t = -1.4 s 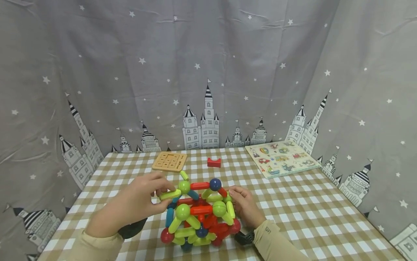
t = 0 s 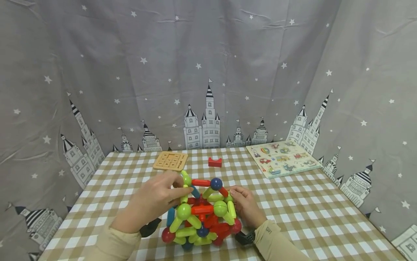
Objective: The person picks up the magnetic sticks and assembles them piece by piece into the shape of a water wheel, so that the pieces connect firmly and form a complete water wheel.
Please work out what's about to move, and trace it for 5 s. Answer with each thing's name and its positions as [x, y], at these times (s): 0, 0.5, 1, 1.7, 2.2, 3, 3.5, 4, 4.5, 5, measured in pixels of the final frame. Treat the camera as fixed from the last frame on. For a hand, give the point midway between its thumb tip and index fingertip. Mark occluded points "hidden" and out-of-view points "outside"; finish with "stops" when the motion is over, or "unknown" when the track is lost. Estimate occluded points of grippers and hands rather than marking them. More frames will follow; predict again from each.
lime green magnetic stick: [184, 173] [184, 173] [184, 173] [173, 187] [167, 186] [200, 186] [214, 196] [219, 199] [218, 195] [218, 195]
left hand: [179, 193] [180, 187] [175, 177] [168, 187] [161, 185] [192, 185] [204, 196] [211, 197] [181, 175] [175, 207]
right hand: [219, 191] [219, 191] [220, 191] [220, 191] [220, 191] [220, 191] [218, 189] [219, 190] [219, 185] [214, 198]

